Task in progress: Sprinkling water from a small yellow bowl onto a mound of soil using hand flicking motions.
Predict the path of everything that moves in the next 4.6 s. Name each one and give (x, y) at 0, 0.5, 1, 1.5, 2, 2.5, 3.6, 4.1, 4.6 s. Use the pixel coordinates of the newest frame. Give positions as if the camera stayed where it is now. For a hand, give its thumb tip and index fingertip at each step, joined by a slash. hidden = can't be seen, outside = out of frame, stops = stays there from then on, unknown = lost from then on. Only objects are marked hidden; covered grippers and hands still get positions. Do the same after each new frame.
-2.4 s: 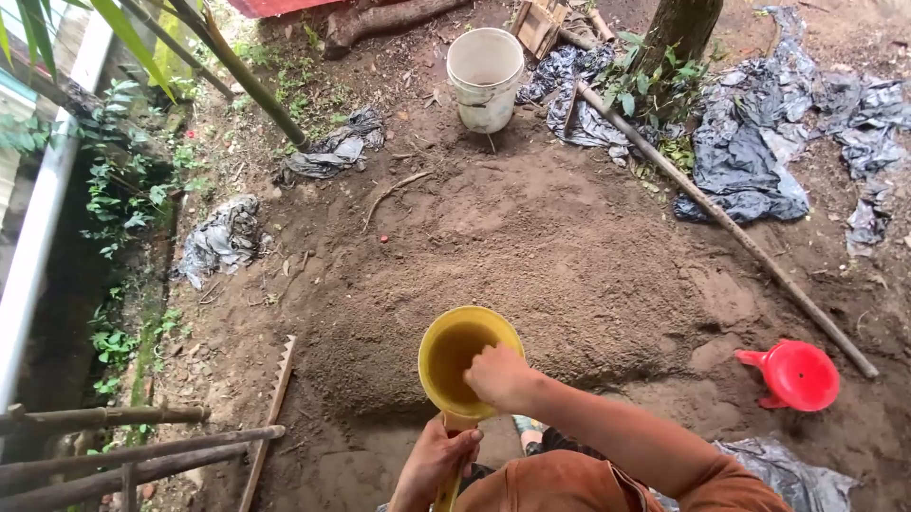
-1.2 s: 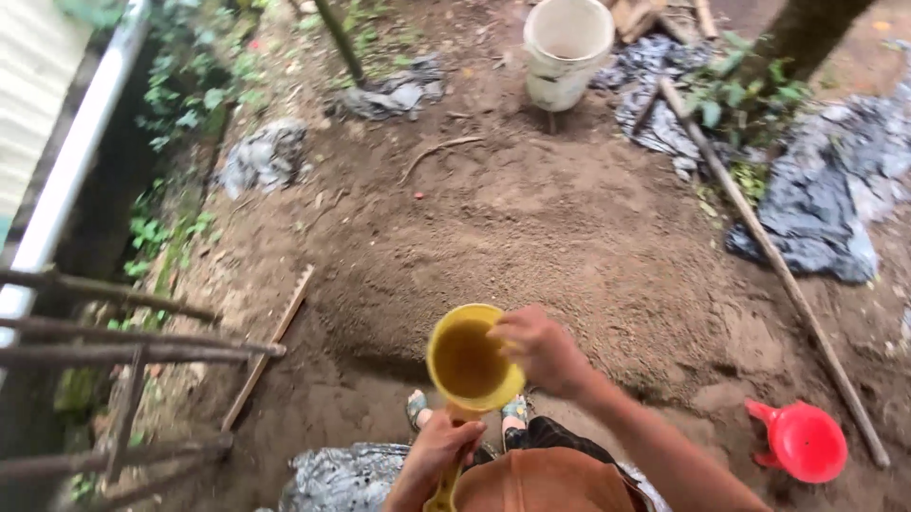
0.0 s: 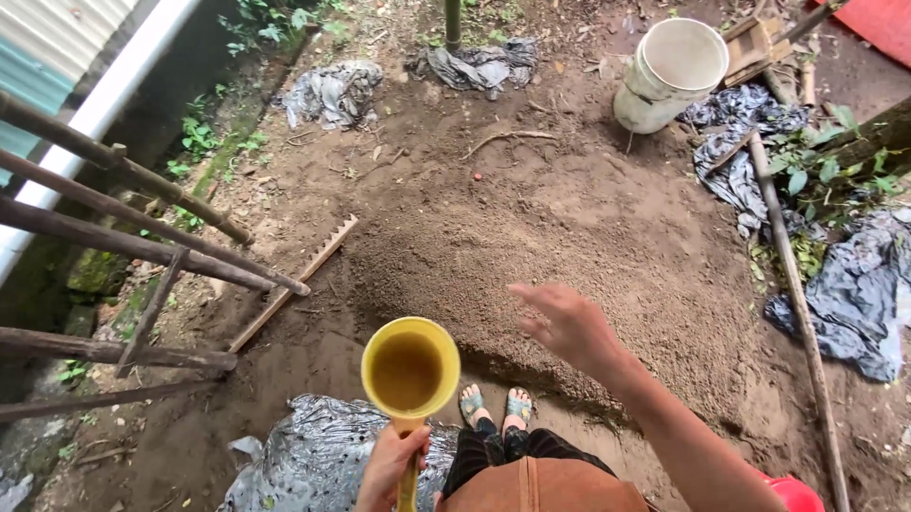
yellow plastic water dipper with handle: (410, 370) (510, 345) (505, 351) (595, 394) (680, 403) (558, 407) (570, 406) (586, 419) (575, 407)
left hand: (431, 427)/(428, 428) (512, 407)/(500, 416) (511, 416)/(505, 421) (617, 463)/(607, 474) (712, 474)/(696, 480) (591, 472)/(586, 483) (593, 473)/(583, 481) (602, 492)/(593, 499) (589, 475)/(585, 479)
right hand: (520, 322)/(510, 290) (511, 370)/(495, 349) (598, 375)/(591, 374) (620, 415)/(602, 397) (683, 419)/(665, 414) (696, 342)/(711, 355) (762, 432)/(763, 433) (599, 424)/(591, 415) (664, 419)/(648, 416)

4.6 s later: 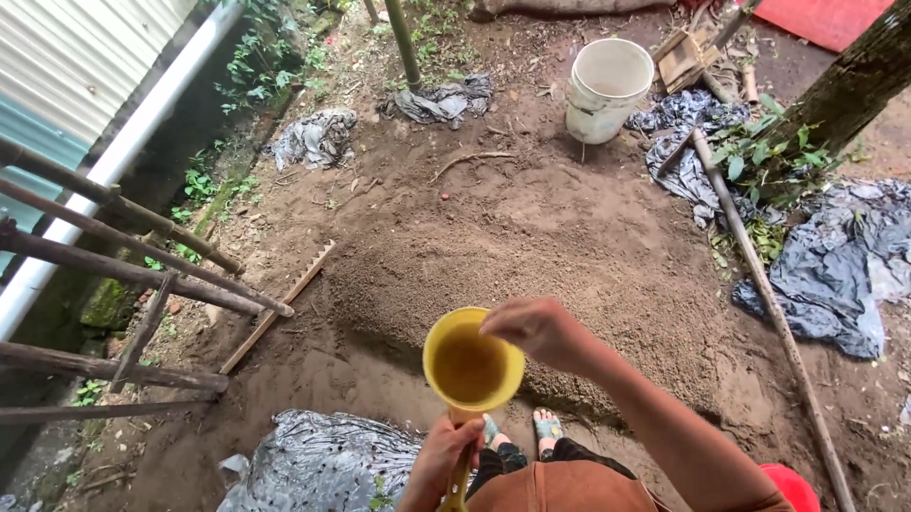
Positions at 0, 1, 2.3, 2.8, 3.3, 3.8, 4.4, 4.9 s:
yellow plastic water dipper with handle: (473, 361) (450, 359) (517, 374) (565, 382) (635, 391) (599, 384) (625, 392) (652, 372)
left hand: (485, 420)/(483, 426) (461, 422)/(456, 431) (529, 436)/(522, 449) (586, 444)/(577, 453) (658, 457)/(649, 456) (631, 449)/(618, 446) (648, 461)/(640, 463) (672, 445)/(663, 446)
right hand: (492, 332)/(480, 332) (440, 360)/(428, 354) (509, 374)/(505, 371) (692, 326)/(676, 307) (647, 415)/(632, 405) (756, 375)/(761, 367) (628, 396)/(614, 394) (751, 371)/(746, 363)

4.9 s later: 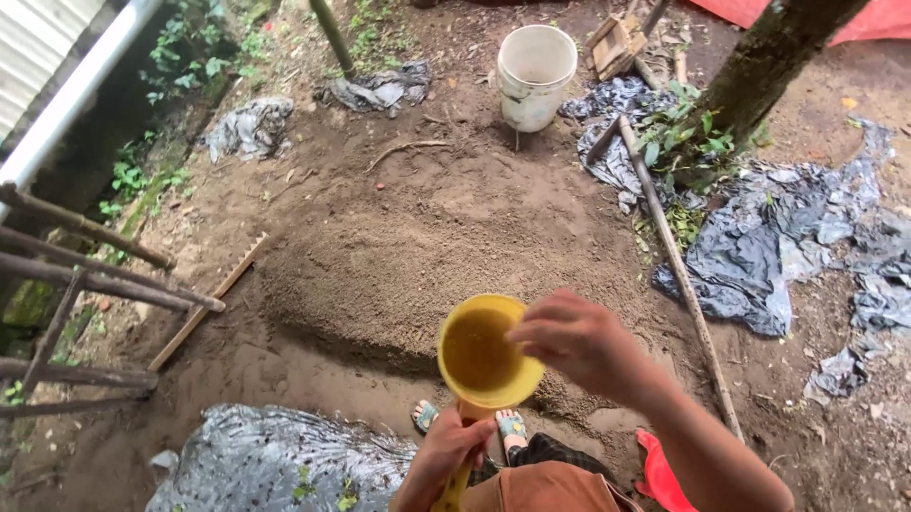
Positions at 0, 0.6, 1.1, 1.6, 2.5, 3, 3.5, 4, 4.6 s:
yellow plastic water dipper with handle: (490, 354) (491, 367) (524, 372) (482, 368) (501, 387) (457, 379) (406, 399) (438, 369) (450, 366)
left hand: (497, 423)/(493, 424) (498, 431)/(491, 421) (530, 437)/(520, 430) (492, 432)/(487, 435) (513, 454)/(502, 433) (477, 442)/(470, 440) (429, 455)/(426, 454) (458, 428)/(450, 429) (455, 432)/(450, 407)
right hand: (518, 349)/(511, 342) (614, 333)/(597, 306) (530, 401)/(511, 388) (573, 376)/(562, 366) (502, 390)/(493, 388) (457, 383)/(438, 372) (482, 305)/(469, 274) (448, 388)/(412, 371) (541, 331)/(533, 313)

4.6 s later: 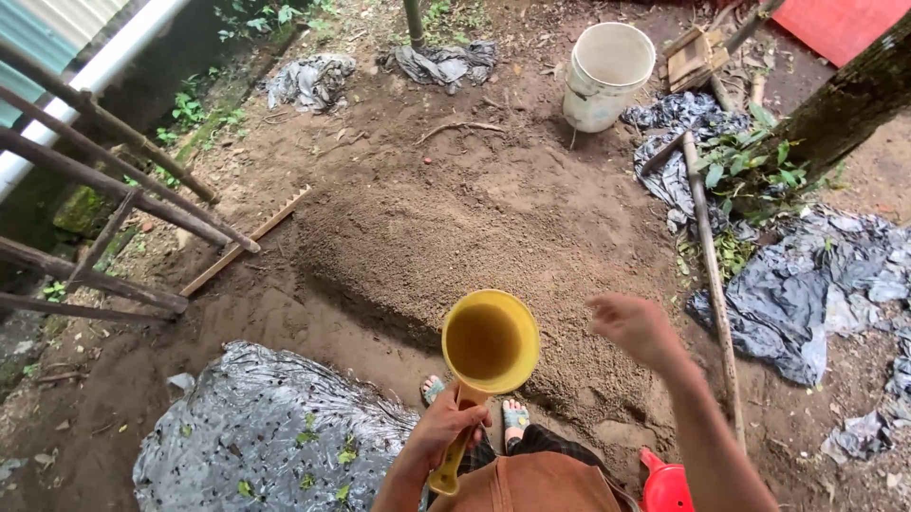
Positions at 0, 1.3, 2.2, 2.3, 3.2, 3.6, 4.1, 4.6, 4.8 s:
yellow plastic water dipper with handle: (490, 344) (513, 353) (486, 364) (484, 370) (414, 326) (377, 310) (379, 297) (319, 288) (305, 290)
left hand: (487, 408)/(482, 383) (519, 418)/(511, 411) (495, 428)/(484, 422) (491, 430)/(481, 423) (411, 387)/(402, 384) (374, 368)/(369, 368) (368, 353)/(365, 347) (312, 343)/(312, 340) (302, 343)/(303, 342)
right hand: (591, 326)/(585, 306) (520, 350)/(509, 342) (723, 315)/(719, 328) (681, 342)/(678, 342) (496, 240)/(490, 263) (459, 260)/(461, 259) (375, 311)/(371, 301) (313, 193)/(311, 202) (316, 197)/(316, 201)

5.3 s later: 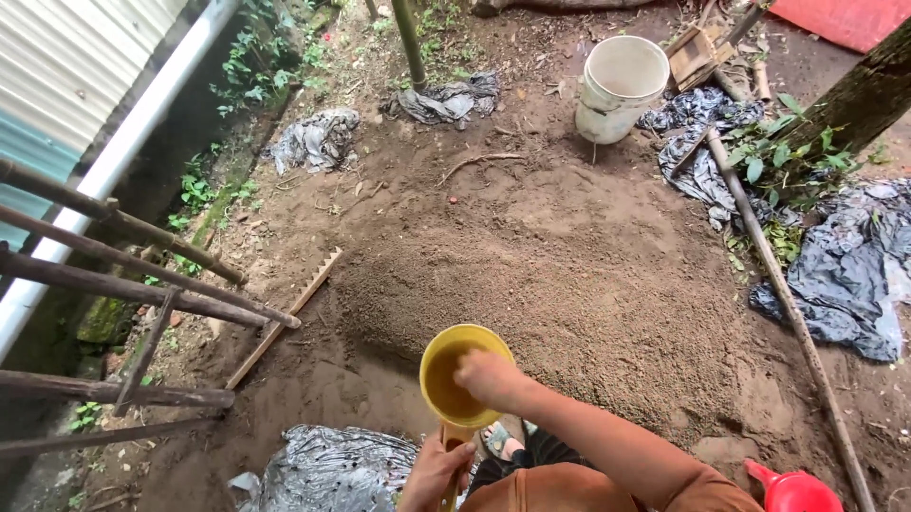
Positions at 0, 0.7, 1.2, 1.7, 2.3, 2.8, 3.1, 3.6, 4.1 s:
yellow plastic water dipper with handle: (467, 377) (477, 376) (462, 381) (510, 384) (484, 373) (485, 387) (512, 383) (561, 367) (530, 368)
left hand: (479, 442)/(469, 440) (492, 442)/(481, 436) (478, 449)/(467, 450) (521, 454)/(506, 451) (502, 444)/(491, 437) (501, 451)/(490, 444) (525, 450)/(513, 442) (568, 436)/(552, 423) (540, 434)/(525, 431)
right hand: (470, 387)/(470, 390) (472, 368)/(470, 369) (564, 384)/(537, 356) (506, 392)/(504, 390) (619, 319)/(627, 332) (678, 323)/(670, 330) (639, 347)/(635, 325) (568, 381)/(554, 365) (686, 383)/(676, 373)

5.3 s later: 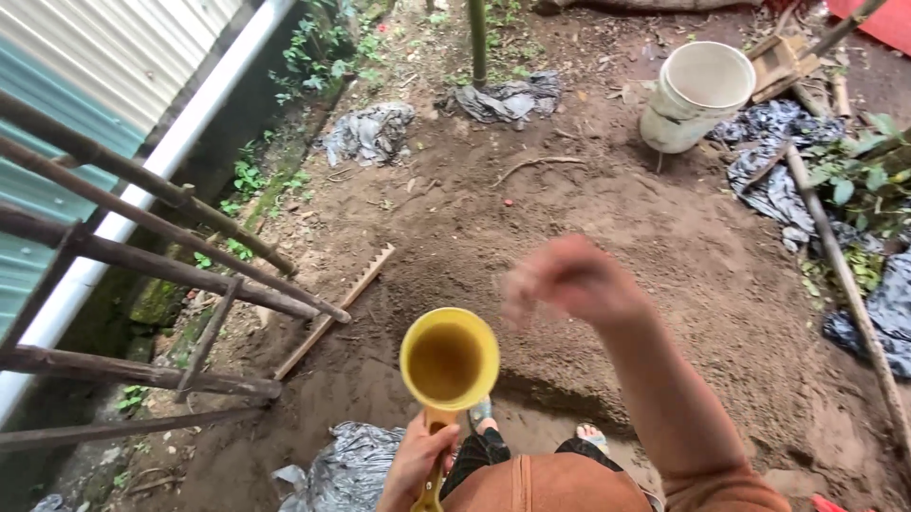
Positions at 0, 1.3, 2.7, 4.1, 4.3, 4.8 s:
yellow plastic water dipper with handle: (448, 361) (369, 346) (353, 360) (665, 331) (691, 356) (681, 390)
left hand: (461, 426)/(452, 422) (382, 403)/(376, 404) (370, 414)/(366, 417) (612, 421)/(605, 407) (667, 369)/(668, 371) (665, 398)/(675, 382)
right hand: (515, 317)/(493, 292) (421, 221)/(411, 220) (369, 249)/(357, 237) (629, 393)/(620, 376) (664, 422)/(649, 404) (676, 473)/(662, 445)

